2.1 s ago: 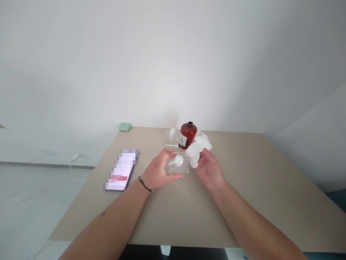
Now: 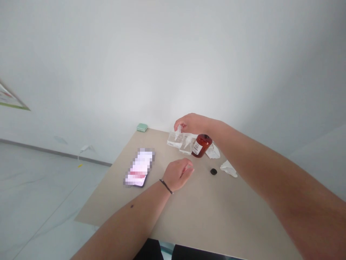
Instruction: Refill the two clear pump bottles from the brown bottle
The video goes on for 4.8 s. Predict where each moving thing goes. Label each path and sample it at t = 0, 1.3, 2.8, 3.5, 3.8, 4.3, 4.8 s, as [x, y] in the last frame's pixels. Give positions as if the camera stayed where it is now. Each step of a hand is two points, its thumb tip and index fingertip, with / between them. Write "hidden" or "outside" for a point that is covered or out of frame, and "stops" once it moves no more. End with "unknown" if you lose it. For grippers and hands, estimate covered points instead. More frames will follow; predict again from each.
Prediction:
brown bottle with white label: [201, 146] [201, 146] [186, 167] [187, 169] [194, 184] [194, 180] [196, 174]
crumpled white tissue: [229, 169] [229, 169] [227, 166] [228, 160] [217, 169] stops
left hand: [193, 167]/[192, 167] [195, 172]/[193, 174] [195, 172]/[190, 157] [197, 177]/[191, 156] [203, 186]/[205, 172] [208, 188]/[202, 168] [205, 178]/[201, 161]
right hand: [183, 130]/[176, 132] [210, 129]/[212, 114] [227, 163]/[226, 157] [232, 157]/[231, 151] [215, 163]/[210, 159] [217, 166]/[210, 157] [216, 164]/[212, 156]

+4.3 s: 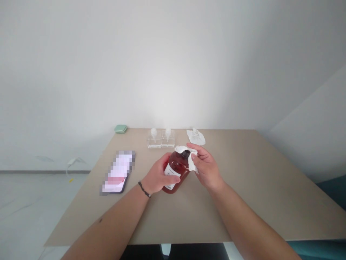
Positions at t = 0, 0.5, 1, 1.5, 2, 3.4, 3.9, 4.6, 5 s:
brown bottle with white label: [176, 172] [179, 165] [177, 157] [167, 156] [175, 162] [180, 164] [181, 160] [182, 159] [180, 149]
crumpled white tissue: [190, 157] [191, 155] [188, 154] [195, 147] [183, 162] [189, 165] [190, 158] [195, 152] [186, 160]
left hand: [182, 179]/[180, 158] [182, 169]/[179, 152] [181, 166]/[173, 146] [165, 152]/[161, 143] [177, 163]/[172, 145] [182, 176]/[176, 146] [185, 172]/[180, 152] [187, 172]/[182, 152] [182, 160]/[170, 142]
right hand: [190, 154]/[185, 146] [190, 152]/[188, 144] [188, 152]/[189, 143] [198, 145]/[199, 140] [182, 162]/[185, 142] [180, 162]/[189, 137] [178, 162]/[190, 137] [189, 153]/[197, 135] [191, 152]/[185, 141]

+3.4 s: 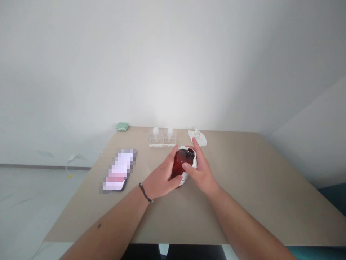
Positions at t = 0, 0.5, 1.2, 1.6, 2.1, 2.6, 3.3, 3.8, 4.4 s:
brown bottle with white label: [182, 165] [182, 160] [183, 159] [181, 149] [186, 168] [181, 163] [175, 162] [173, 165] [173, 165]
crumpled white tissue: [190, 165] [195, 158] [196, 153] [187, 160] [206, 157] [188, 166] [182, 168] [178, 169] [188, 163]
left hand: [183, 176]/[178, 146] [186, 172]/[182, 152] [188, 172]/[183, 152] [183, 160]/[172, 142] [186, 171]/[179, 144] [187, 171]/[181, 149] unknown
right hand: [182, 162]/[191, 138] [180, 162]/[192, 138] [191, 153]/[199, 136] [193, 153]/[187, 141] [206, 147]/[188, 143] [187, 156]/[188, 141] [184, 155]/[174, 147] [185, 156]/[177, 147] [180, 155]/[168, 159]

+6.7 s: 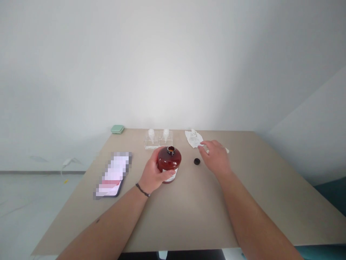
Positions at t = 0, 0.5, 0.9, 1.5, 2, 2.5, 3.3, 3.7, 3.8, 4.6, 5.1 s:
brown bottle with white label: [169, 165] [171, 171] [173, 191] [171, 193] [167, 197] [167, 197] [168, 198] [167, 197] [168, 197] [168, 201] [174, 184]
black bottle cap: [197, 161] [192, 154] [187, 159] [187, 163] [187, 170] [189, 174] [190, 176] [188, 174] [189, 173] [187, 166] [186, 161]
left hand: [176, 171]/[168, 149] [177, 173]/[175, 154] [173, 176]/[184, 174] [173, 173]/[182, 178] [172, 174]/[179, 183] [172, 175]/[177, 184] [177, 176]/[176, 185] [172, 176]/[176, 186] [172, 177]/[175, 187] [176, 190]/[180, 190] [177, 179]/[185, 168]
right hand: [200, 146]/[202, 143] [191, 150]/[190, 152] [193, 154]/[187, 151] [189, 161]/[182, 159] [188, 169]/[185, 167] [194, 176]/[187, 169] [186, 167]/[191, 176] [190, 179]/[186, 173] [189, 176]/[186, 172] [183, 172]/[196, 181] [189, 166]/[187, 163]

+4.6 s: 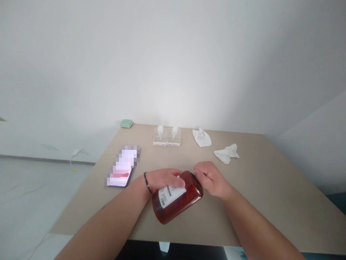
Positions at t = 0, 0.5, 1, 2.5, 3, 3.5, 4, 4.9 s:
brown bottle with white label: [177, 196] [183, 181] [195, 155] [190, 134] stops
black bottle cap: [197, 164] [196, 159] [204, 134] [193, 122] stops
left hand: [186, 186]/[188, 187] [187, 176]/[193, 166] [179, 154]/[184, 152] [186, 166]/[186, 166] [187, 184]/[189, 176] [127, 187]/[127, 174] [128, 189]/[123, 174] [129, 189]/[122, 175]
right hand: [192, 169]/[204, 180] [199, 164]/[196, 161] [196, 151]/[204, 132] [201, 140]/[204, 133] [198, 155]/[194, 158] [197, 155]/[193, 158] stops

